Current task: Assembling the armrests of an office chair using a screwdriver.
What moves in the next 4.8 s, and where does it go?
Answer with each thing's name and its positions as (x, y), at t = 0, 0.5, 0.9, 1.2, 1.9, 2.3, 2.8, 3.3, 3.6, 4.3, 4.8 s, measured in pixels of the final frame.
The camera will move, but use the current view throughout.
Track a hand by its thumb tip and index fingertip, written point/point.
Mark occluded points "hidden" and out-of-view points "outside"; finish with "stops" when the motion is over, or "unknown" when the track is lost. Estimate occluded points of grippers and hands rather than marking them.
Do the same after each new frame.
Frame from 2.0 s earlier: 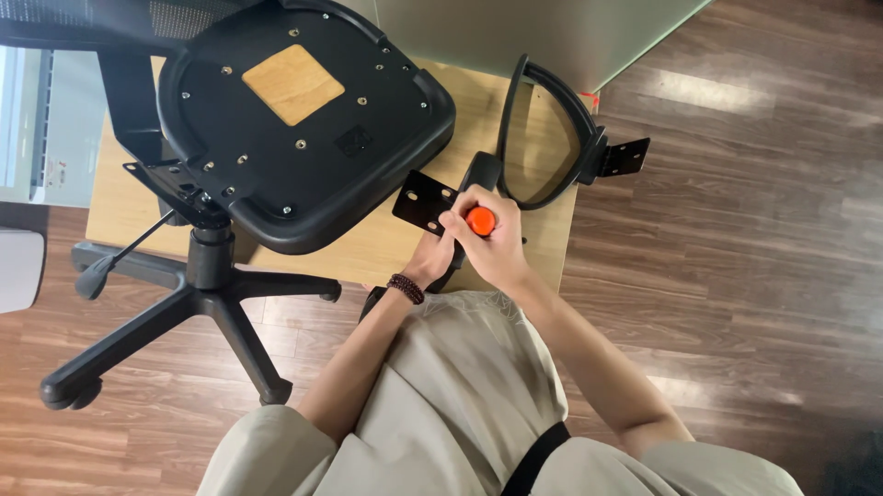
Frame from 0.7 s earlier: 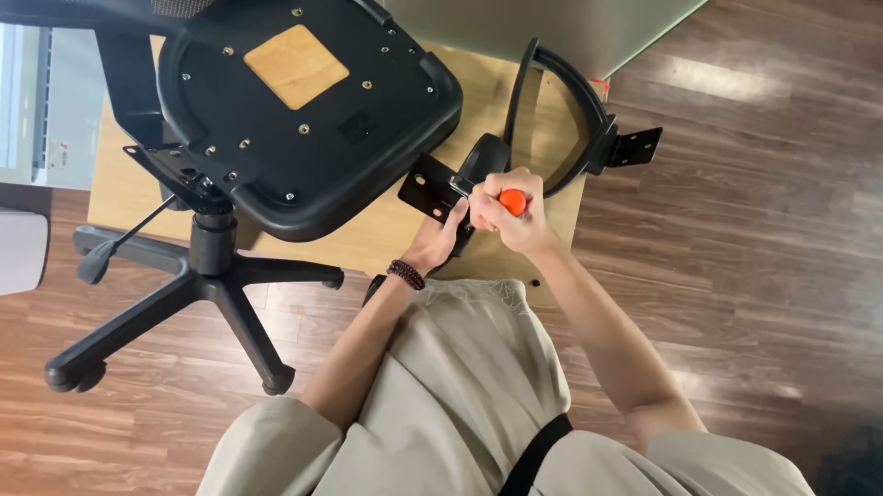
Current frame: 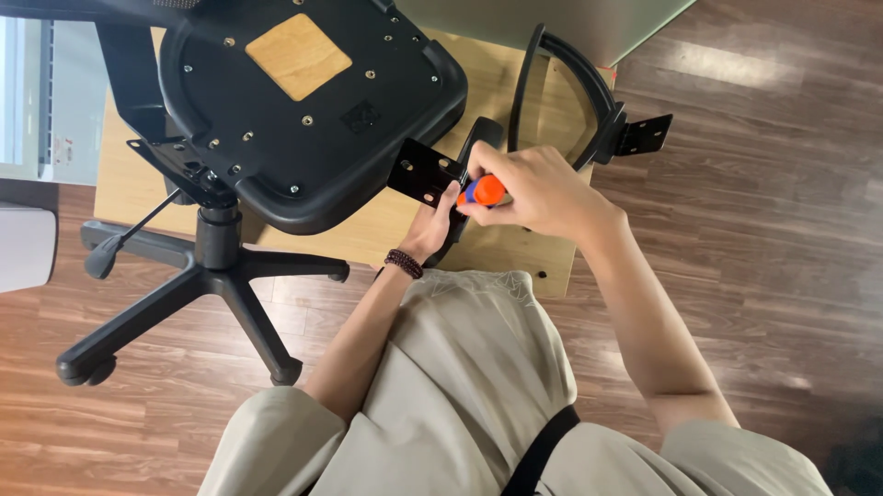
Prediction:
orange and blue screwdriver: (477, 194) (466, 191) (461, 194) (470, 187) (464, 204) (474, 185) (465, 192) (467, 188) (457, 198) (464, 191) (454, 200)
left hand: (454, 182)/(465, 187) (449, 178)/(461, 176) (448, 181)/(462, 178) (450, 176)/(463, 183) (450, 177)/(463, 184) (452, 175)/(465, 192) (450, 177)/(463, 194) (448, 178)/(459, 193) (446, 181)/(458, 190) (440, 188)/(448, 183) (437, 191)/(449, 186)
right hand: (466, 210)/(485, 177) (477, 203)/(464, 168) (453, 208)/(441, 174) (463, 202)/(459, 158) (466, 223)/(438, 186) (466, 190)/(462, 153) (468, 200)/(458, 171) (457, 199)/(466, 172) (465, 203)/(448, 173) (452, 201)/(468, 168) (454, 214)/(437, 187)

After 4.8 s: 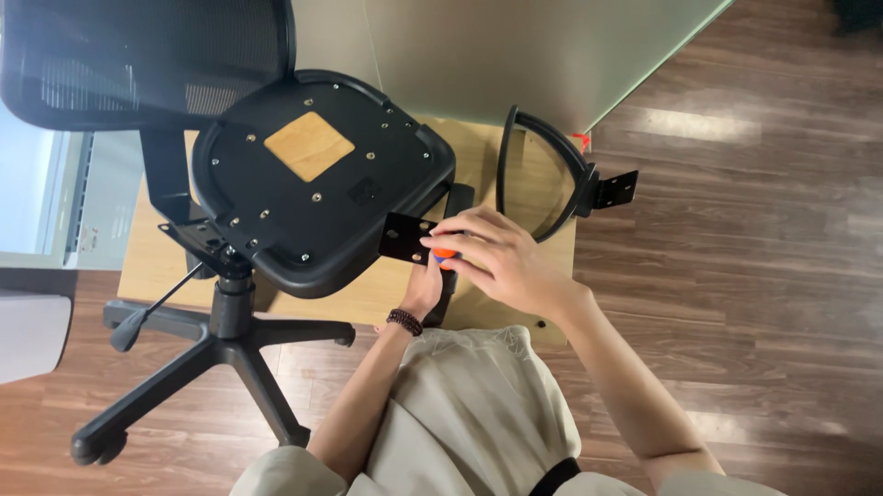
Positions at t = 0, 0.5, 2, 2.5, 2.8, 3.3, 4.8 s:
right hand: (444, 264)/(428, 242) (443, 264)/(444, 236) (458, 261)/(446, 237) (450, 270)/(452, 238) (445, 270)/(440, 242) (452, 266)/(448, 234) (458, 248)/(449, 224)

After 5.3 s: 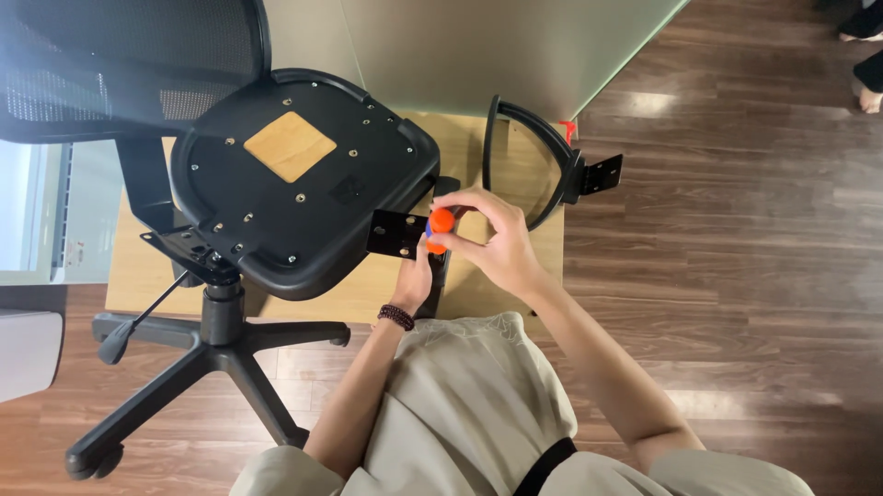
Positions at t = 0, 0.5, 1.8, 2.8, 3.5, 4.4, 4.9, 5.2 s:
orange and blue screwdriver: (439, 230) (435, 236) (438, 235) (433, 234) (446, 226) (444, 231) (443, 228) (457, 221)
left hand: (422, 240)/(429, 231) (426, 238)/(434, 228) (423, 236)/(436, 228) (425, 240)/(434, 231) (427, 236)/(438, 234) (430, 233)/(444, 252) (427, 235)/(440, 243) (431, 235)/(438, 236)
right hand: (439, 240)/(440, 205) (429, 248)/(431, 217) (425, 253)/(437, 215) (436, 240)/(420, 207) (434, 242)/(431, 214) (446, 234)/(439, 206) (454, 227)/(438, 188) (467, 208)/(447, 186)

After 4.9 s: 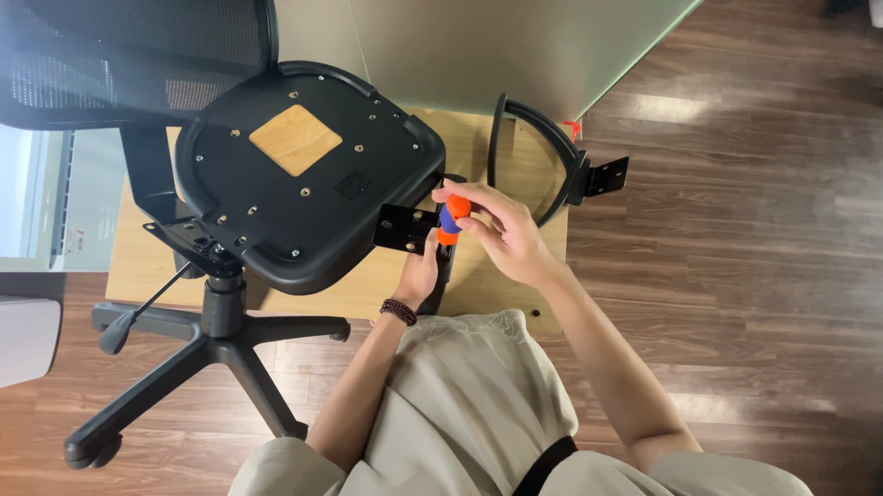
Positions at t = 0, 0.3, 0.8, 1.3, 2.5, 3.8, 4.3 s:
orange and blue screwdriver: (451, 223) (466, 215) (481, 219) (469, 211) (449, 273) (443, 262) (459, 257)
left hand: (433, 230)/(444, 239) (436, 231)/(442, 233) (436, 231)/(441, 234) (434, 233)/(440, 239) (442, 250)/(452, 257) (444, 257)/(451, 250) (436, 252)/(448, 249)
right hand: (462, 222)/(447, 182) (476, 203)/(456, 181) (483, 188)/(483, 177) (482, 184)/(485, 177) (441, 291)/(436, 258) (440, 274)/(433, 251) (451, 267)/(451, 242)

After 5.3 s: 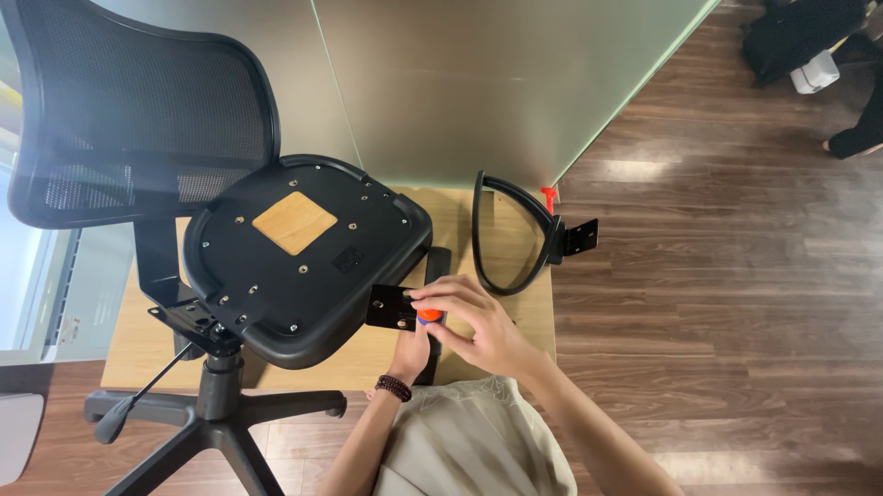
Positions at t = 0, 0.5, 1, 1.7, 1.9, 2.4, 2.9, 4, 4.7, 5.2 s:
orange and blue screwdriver: (429, 316) (430, 304) (427, 300) (424, 300) (425, 308) (430, 298) (429, 293) stops
right hand: (425, 332)/(417, 306) (426, 321)/(423, 282) (422, 311)/(424, 285) (428, 305)/(419, 283) (418, 323)/(417, 300) (425, 313)/(425, 285) (424, 311)/(422, 279) (422, 306)/(425, 274) (429, 296)/(427, 267) (428, 296)/(424, 274)

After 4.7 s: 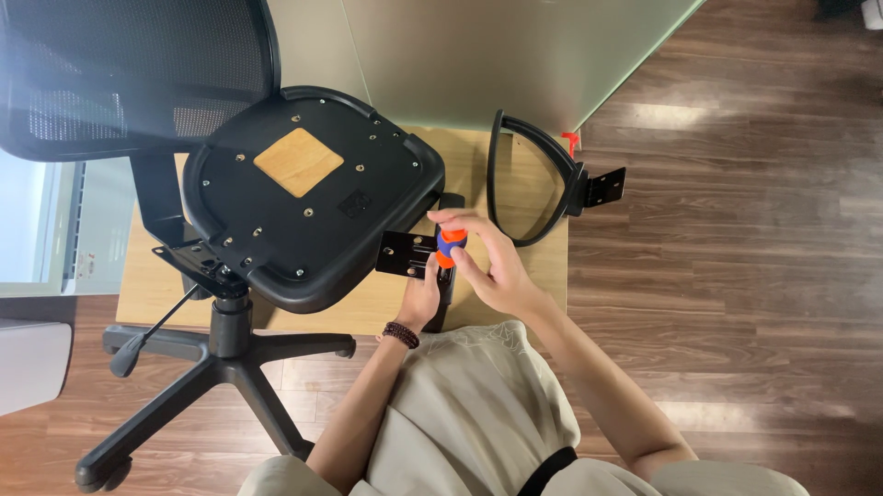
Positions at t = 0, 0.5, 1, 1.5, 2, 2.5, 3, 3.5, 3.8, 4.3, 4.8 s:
orange and blue screwdriver: (448, 249) (445, 250) (447, 250) (447, 250) (474, 241) (500, 277) (492, 277) (548, 302) (569, 329) (529, 278) (491, 249)
small black screw: hidden hidden hidden hidden (445, 277) (440, 277) (442, 266) (527, 305) (529, 317) hidden hidden
left hand: (434, 255)/(446, 259) (433, 257)/(446, 255) (434, 256)/(447, 260) (434, 256)/(446, 257) (434, 255)/(444, 260) (428, 254)/(443, 262) (428, 254)/(441, 259) (431, 252)/(440, 260) (433, 253)/(441, 260) (435, 252)/(444, 258) (456, 268)/(453, 265)
right hand: (448, 254)/(449, 223) (447, 253)/(445, 230) (453, 250)/(447, 227) (445, 254)/(445, 232) (471, 229)/(459, 211) (437, 286)/(443, 268) (442, 275)/(446, 262) (524, 311)/(531, 304) (526, 320)/(534, 315) (495, 277)/(504, 262) (428, 263)/(432, 235)

